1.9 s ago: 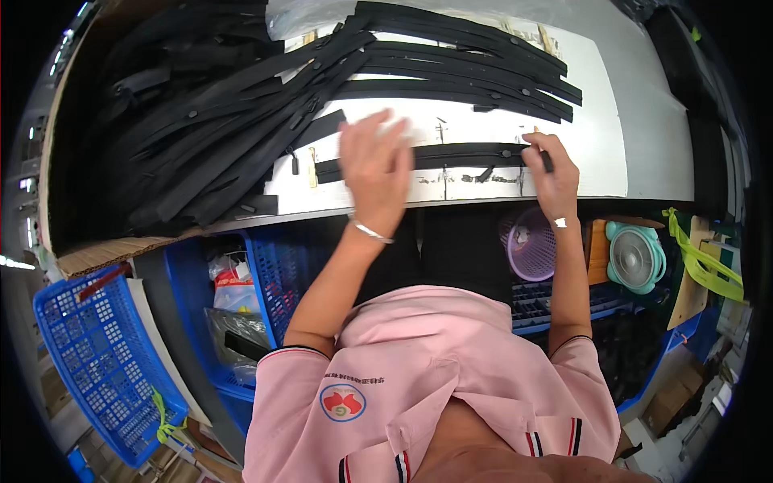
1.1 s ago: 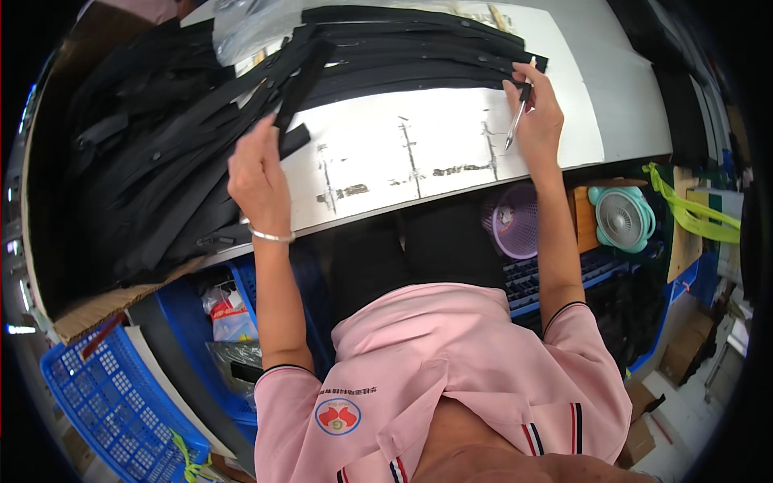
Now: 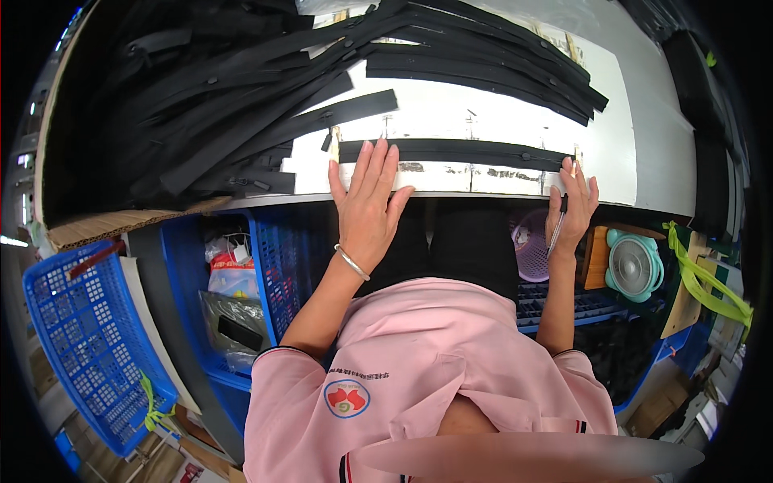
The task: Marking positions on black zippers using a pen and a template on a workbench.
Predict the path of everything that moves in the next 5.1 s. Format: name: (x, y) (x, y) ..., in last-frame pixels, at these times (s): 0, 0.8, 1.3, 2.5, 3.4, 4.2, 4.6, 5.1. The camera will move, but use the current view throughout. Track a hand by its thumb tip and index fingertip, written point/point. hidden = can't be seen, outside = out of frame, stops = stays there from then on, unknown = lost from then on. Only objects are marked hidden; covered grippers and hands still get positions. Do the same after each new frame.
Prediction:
marking pen with black grip: (559, 220) (465, 137) (450, 130) (527, 145) (523, 149) (514, 148) (586, 161) (577, 161)
left hand: (405, 189)/(393, 151) (401, 181)/(387, 145) (403, 179)/(382, 142) (394, 180)/(378, 143) (454, 177)/(454, 150) (457, 158)/(458, 151) (455, 157)/(455, 152) (525, 163)/(528, 157)
right hand: (556, 185)/(562, 170) (414, 132)/(411, 121) (403, 131)/(405, 131) (488, 131)/(488, 137) (482, 134)/(484, 138) (479, 149)/(478, 153) (559, 146)/(553, 152) (551, 144)/(547, 149)

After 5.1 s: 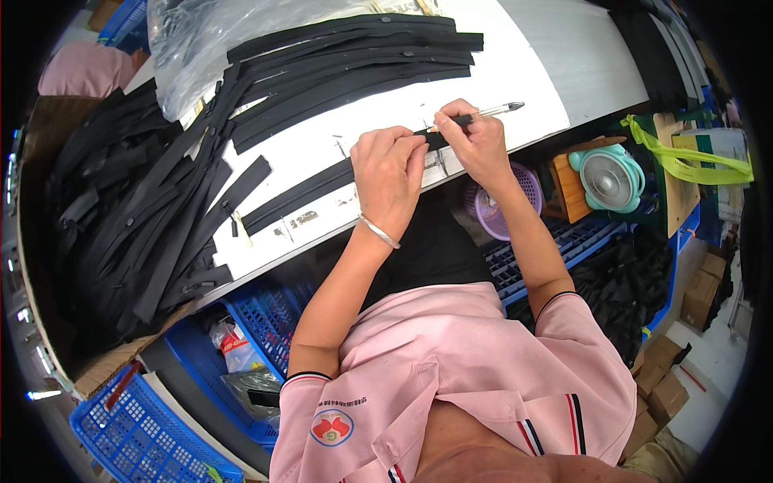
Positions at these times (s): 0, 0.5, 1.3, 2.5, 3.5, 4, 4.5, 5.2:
marking pen with black grip: (477, 116) (477, 119) (437, 137) (495, 159) (330, 166) (329, 168) (336, 171) (402, 135)
black zipper: (350, 170) (350, 173) (339, 144) (342, 133) stops
black zipper: (203, 229) (203, 229) (208, 217) (355, 175) (346, 180) (343, 182) (347, 179) (353, 175)
left hand: (422, 149)/(421, 142) (421, 151)/(420, 144) (238, 180)/(236, 173) (328, 217)/(312, 195) (313, 224)/(286, 205) (311, 226)/(285, 206) stops
right hand: (439, 116)/(440, 121) (440, 125)/(442, 133) (403, 127)/(418, 109) (472, 158)/(474, 131) (295, 189)/(298, 186) (299, 195)/(305, 194) (307, 205)/(310, 207) (364, 150)/(364, 152)

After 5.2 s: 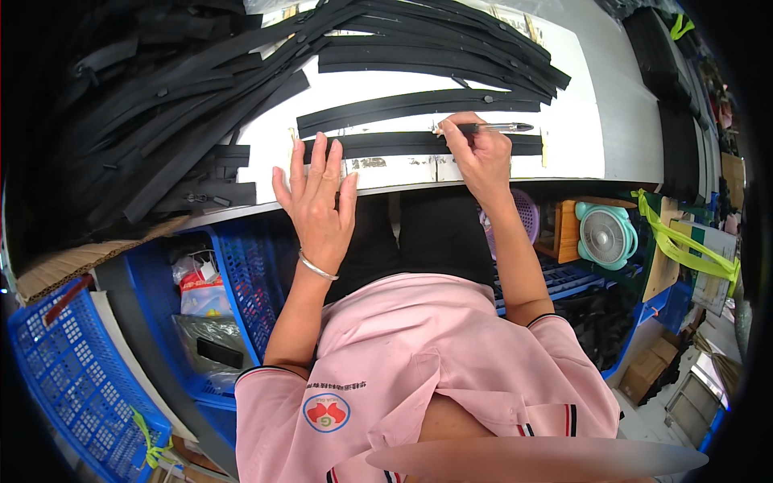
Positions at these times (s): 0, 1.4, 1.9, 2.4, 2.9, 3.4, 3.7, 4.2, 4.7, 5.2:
marking pen with black grip: (486, 127) (520, 137) (551, 134) (543, 138) (542, 137) (517, 143) (509, 95) (507, 94) (521, 99) (511, 192)
black zipper: (419, 103) (419, 103) (419, 103) (419, 103) (419, 103) (419, 103) (415, 63) hidden hidden hidden
black zipper: (423, 142) (422, 143) (420, 143) (420, 142) (416, 140) (409, 140) (410, 74) (427, 61) (432, 61) (419, 76)
black zipper: (211, 136) (211, 136) (211, 136) (211, 136) (211, 136) (211, 136) (194, 147) (321, 120) (395, 146) (414, 141)
left hand: (353, 176)/(340, 143) (412, 151)/(412, 146) (466, 159)/(468, 145) (492, 149)/(496, 141) (489, 149)/(493, 138) (288, 92)/(286, 73) (258, 95)/(251, 87) (315, 109)/(314, 100) (407, 139)/(407, 135) (392, 132)/(394, 121)
right hand: (446, 124)/(443, 126) (481, 140)/(471, 149) (521, 128)/(513, 134) (511, 128)/(507, 130) (512, 135)/(507, 142) (488, 134)/(506, 114) (478, 88)/(508, 66) (478, 84)/(506, 62) (496, 93)/(510, 73) (493, 169)/(506, 149)

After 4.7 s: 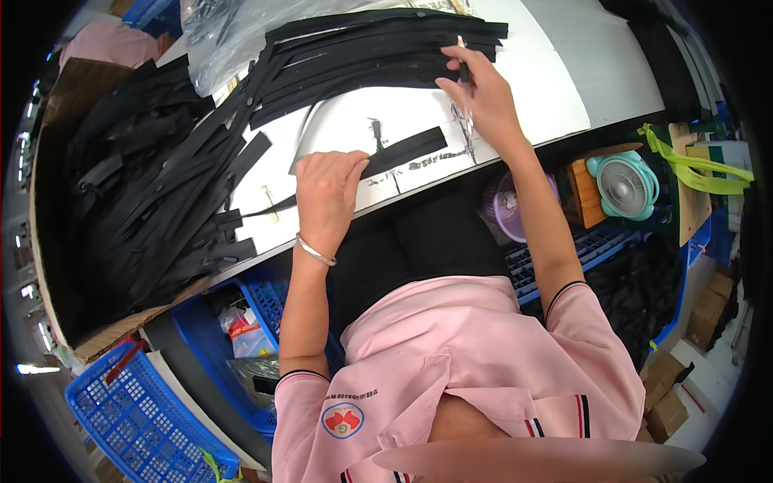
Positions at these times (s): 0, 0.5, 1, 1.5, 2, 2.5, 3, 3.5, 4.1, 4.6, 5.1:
marking pen with black grip: (465, 78) (489, 176) (517, 165) (516, 155) (360, 148) (361, 154) (356, 158) (439, 127) (434, 128) (431, 133) (513, 107)
black zipper: (365, 78) (361, 99) stops
black zipper: (344, 176) (362, 165) (367, 156) (352, 170) (362, 167) (356, 168) (366, 165) (377, 160) (370, 161) (378, 157) (383, 155)
left hand: (364, 163)/(363, 158) (351, 160)/(348, 149) (341, 216)/(317, 188) (334, 216)/(305, 190) (334, 215)/(308, 190) (337, 213)/(306, 190) (337, 213)/(307, 191) (332, 216)/(305, 193) (370, 196)/(351, 167) (381, 169)/(376, 164) (378, 170)/(375, 166)
right hand: (439, 84)/(444, 57) (465, 159)/(467, 136) (500, 141)/(497, 122) (482, 130)/(477, 109) (321, 164)/(321, 161) (323, 168)/(324, 165) (325, 180)/(328, 182) (402, 131)/(404, 142) (395, 136)/(402, 144) (394, 145)/(398, 153) (474, 102)/(463, 107)

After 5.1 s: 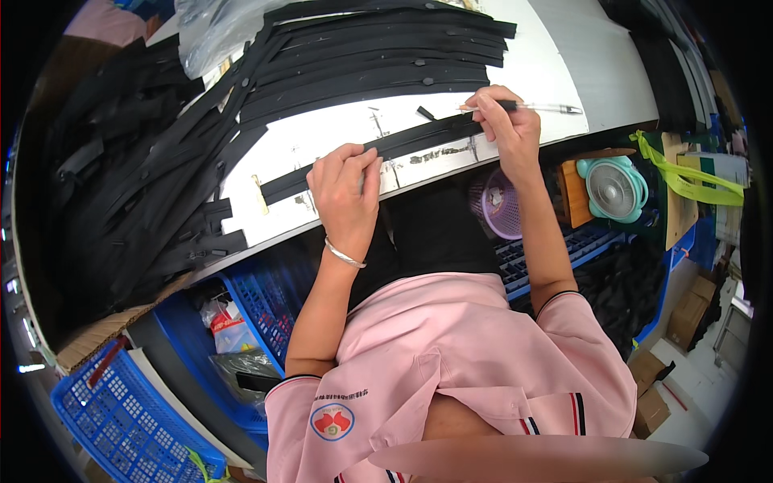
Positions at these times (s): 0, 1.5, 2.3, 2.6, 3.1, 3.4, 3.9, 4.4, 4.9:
marking pen with black grip: (519, 107) (510, 112) (470, 91) (466, 98) (458, 180) (497, 167) (519, 165) (400, 146) (354, 145)
black zipper: (383, 147) (379, 148) (352, 81) (362, 77) (368, 96) stops
black zipper: (199, 187) (199, 187) (191, 195) (191, 201) (326, 185) (369, 148) (369, 154) (353, 162) (353, 163)
left hand: (376, 163)/(373, 158) (458, 136)/(458, 125) (246, 161)/(232, 148) (229, 149)/(225, 144) (395, 145)/(395, 130) (366, 157)/(367, 137) (326, 211)/(303, 181) (330, 208)/(305, 179) unknown
right hand: (480, 99)/(469, 103) (474, 119)/(474, 124) (436, 89)/(454, 69) (433, 84)/(451, 65) (430, 155)/(437, 141) (474, 157)/(485, 139) (497, 144)/(502, 130) (354, 156)/(345, 148) (317, 159)/(319, 156)

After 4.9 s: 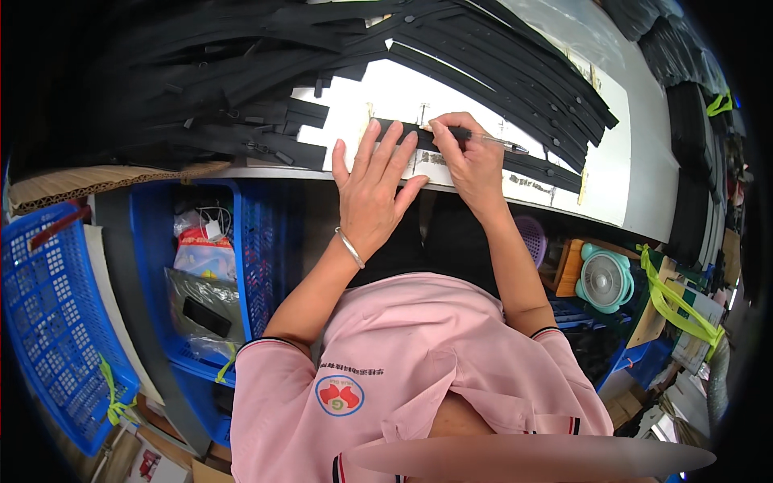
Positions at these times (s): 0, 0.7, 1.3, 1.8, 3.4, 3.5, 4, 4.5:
marking pen with black grip: (475, 136) (466, 141) (545, 159) (536, 159) (589, 175) (586, 176) (583, 179) (596, 190)
black zipper: (484, 152) (486, 153) (494, 153) (511, 157) (519, 161) (517, 158) (518, 159) (504, 150)
right hand: (434, 127)/(435, 126) (427, 139)/(428, 139) (515, 143)/(512, 149) (505, 145)/(505, 146) (568, 159)/(560, 160) (566, 159)/(559, 162) (562, 166)/(556, 171) (581, 174)/(574, 171)

